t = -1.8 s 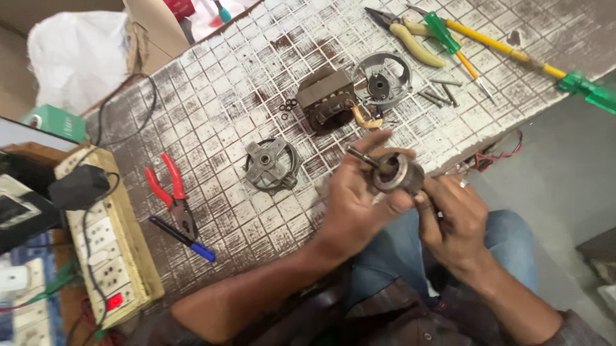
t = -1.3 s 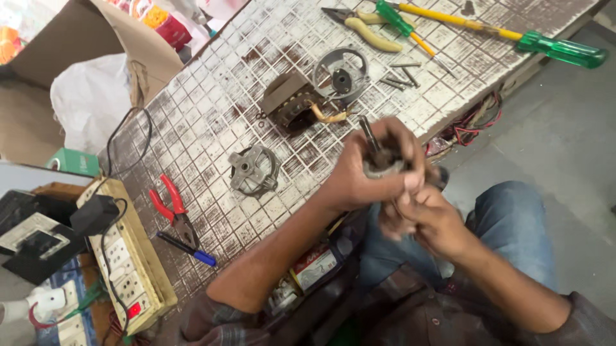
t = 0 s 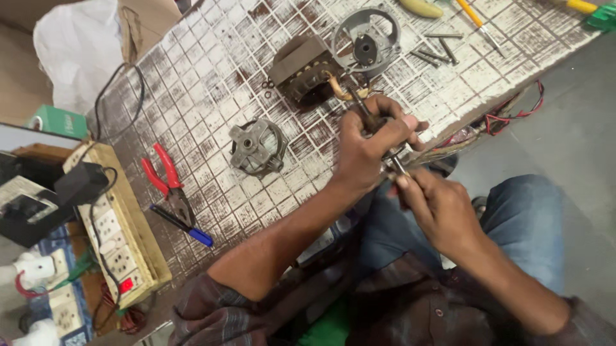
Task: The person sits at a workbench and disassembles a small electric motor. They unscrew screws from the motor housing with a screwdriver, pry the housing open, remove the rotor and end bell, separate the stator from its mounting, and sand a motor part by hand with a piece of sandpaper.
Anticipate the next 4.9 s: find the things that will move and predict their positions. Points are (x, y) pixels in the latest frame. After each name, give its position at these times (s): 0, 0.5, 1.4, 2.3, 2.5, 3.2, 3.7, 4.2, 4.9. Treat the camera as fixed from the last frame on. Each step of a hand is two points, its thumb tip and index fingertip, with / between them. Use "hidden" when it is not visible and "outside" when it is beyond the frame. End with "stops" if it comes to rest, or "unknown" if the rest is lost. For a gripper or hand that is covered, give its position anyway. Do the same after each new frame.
metal motor rotor with shaft: (384, 139) (395, 137) (401, 145) (393, 141) (404, 141) (401, 140) (393, 143) (402, 136) (409, 132)
small piece of sandpaper: (394, 190) (404, 190) (415, 201) (400, 188) (418, 203) (416, 207) (400, 184) (419, 204) (419, 168)
left hand: (407, 121)/(401, 124) (429, 126)/(421, 130) (429, 134)/(426, 135) (430, 135)/(424, 134) (430, 129)/(424, 130) (429, 130)/(424, 130) (420, 130)/(416, 131) (433, 121)/(424, 123) (442, 117)/(437, 121)
right hand: (403, 180)/(402, 189) (408, 176)/(409, 184) (416, 178)/(406, 201) (411, 178)/(408, 198) (419, 189)/(416, 203) (419, 186)/(414, 211) (409, 174)/(408, 205) (419, 184)/(418, 200) (425, 170)/(410, 171)

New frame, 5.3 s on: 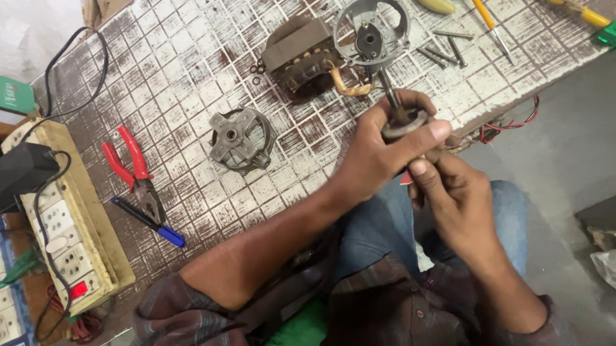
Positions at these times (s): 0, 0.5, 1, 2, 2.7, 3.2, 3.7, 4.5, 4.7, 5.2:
metal motor rotor with shaft: (408, 136) (399, 146) (411, 150) (411, 150) (414, 150) (409, 152) (418, 152) (408, 147) (418, 144) (407, 147)
small piece of sandpaper: (407, 177) (405, 213) (407, 214) (413, 216) (409, 206) (401, 199) (412, 215) (402, 193) (416, 220) (402, 192)
left hand: (448, 124)/(439, 122) (434, 150)/(431, 152) (442, 151)/(440, 152) (438, 152)/(440, 152) (445, 155)/(445, 155) (442, 150)/(437, 151) (450, 155)/(447, 157) (446, 155)/(445, 154) (451, 149)/(449, 151) (447, 157)/(445, 152)
right hand: (417, 165)/(410, 179) (414, 209)/(405, 213) (412, 199)/(410, 204) (423, 199)/(409, 222) (415, 195)/(404, 213) (414, 191)/(403, 203) (420, 196)/(408, 213) (420, 186)/(403, 210) (426, 200)/(410, 220) (426, 189)/(412, 212)

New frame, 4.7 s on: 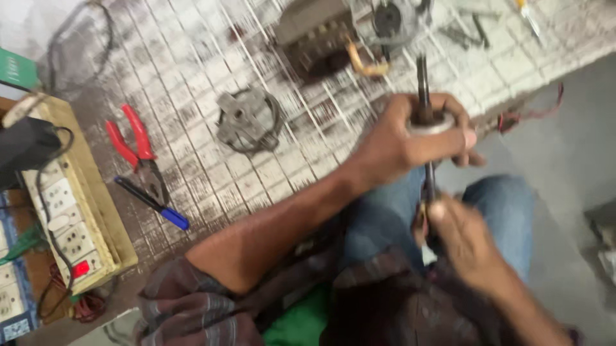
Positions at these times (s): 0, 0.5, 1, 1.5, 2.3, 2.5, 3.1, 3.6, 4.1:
metal motor rotor with shaft: (429, 136) (418, 138) (420, 141) (404, 131) (414, 136) (421, 129) (428, 128) (419, 136) (419, 141)
small piece of sandpaper: (422, 215) (408, 186) (404, 179) (392, 183) (429, 193) (409, 171) (416, 172) (408, 180) (408, 196)
left hand: (465, 142)/(462, 144) (461, 150)/(457, 144) (435, 151)/(446, 136) (417, 139)/(430, 131) (422, 147)/(432, 142) (455, 131)/(456, 114) (466, 136)/(458, 118) (445, 154)/(448, 140) (431, 171)/(451, 151)
right hand: (433, 194)/(415, 215) (433, 183)/(418, 206) (412, 177)/(403, 180) (402, 167)/(398, 169) (425, 158)/(414, 194) (425, 156)/(410, 176) (432, 150)/(415, 170) (423, 162)/(400, 180) (404, 171)/(403, 197)

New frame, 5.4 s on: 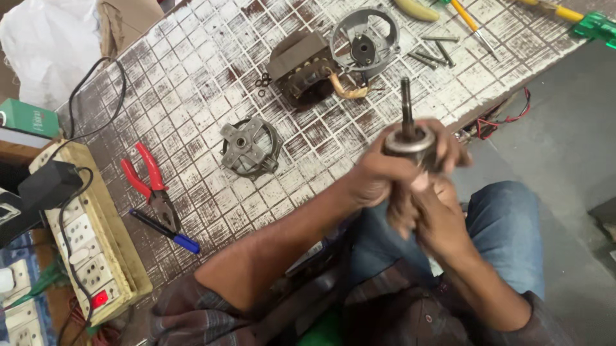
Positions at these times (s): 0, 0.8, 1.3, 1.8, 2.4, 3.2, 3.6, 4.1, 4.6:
metal motor rotor with shaft: (409, 154) (393, 140) (400, 150) (404, 150) (416, 151) (426, 154) (420, 151) (418, 143) (418, 145)
small piece of sandpaper: (408, 202) (407, 228) (510, 195) (469, 124) (450, 149) (469, 141) (544, 123) (482, 143) (449, 129)
left hand: (427, 184)/(442, 160) (412, 155)/(422, 142) (408, 173)/(411, 132) (421, 171)/(420, 126) (426, 173)/(426, 127) (433, 172)/(437, 132) (433, 171)/(427, 129) (437, 161)/(425, 123) (430, 161)/(416, 128)
right hand: (427, 175)/(403, 195) (423, 206)/(401, 213) (511, 196)/(512, 180) (455, 157)/(454, 140) (460, 156)/(460, 148) (465, 146)/(475, 173) (523, 126)/(537, 101) (488, 146)/(483, 127) (454, 149)/(451, 130)

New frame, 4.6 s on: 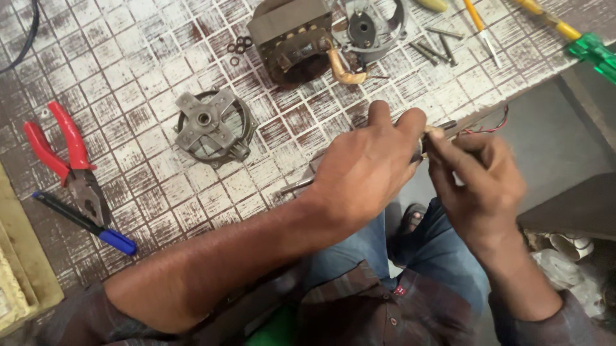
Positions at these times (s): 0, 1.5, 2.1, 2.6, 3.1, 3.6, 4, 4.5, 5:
small piece of sandpaper: (434, 133) (443, 137) (461, 115) (446, 131) (447, 132) (461, 114) (455, 118) (477, 129) (447, 144)
left hand: (412, 165)/(403, 128) (413, 167)/(419, 126) (414, 169)/(425, 120) (414, 170)/(424, 121) (413, 170)/(422, 122) (414, 168)/(421, 120) (417, 166)/(407, 120) (435, 162)/(405, 108) (422, 160)/(402, 116)
right hand: (434, 154)/(437, 134) (440, 166)/(430, 136) (448, 142)/(441, 121) (447, 149)/(439, 132) (442, 147)/(436, 128) (450, 148)/(443, 131) (442, 144)/(434, 130) (472, 140)/(476, 129) (452, 136)/(454, 122)

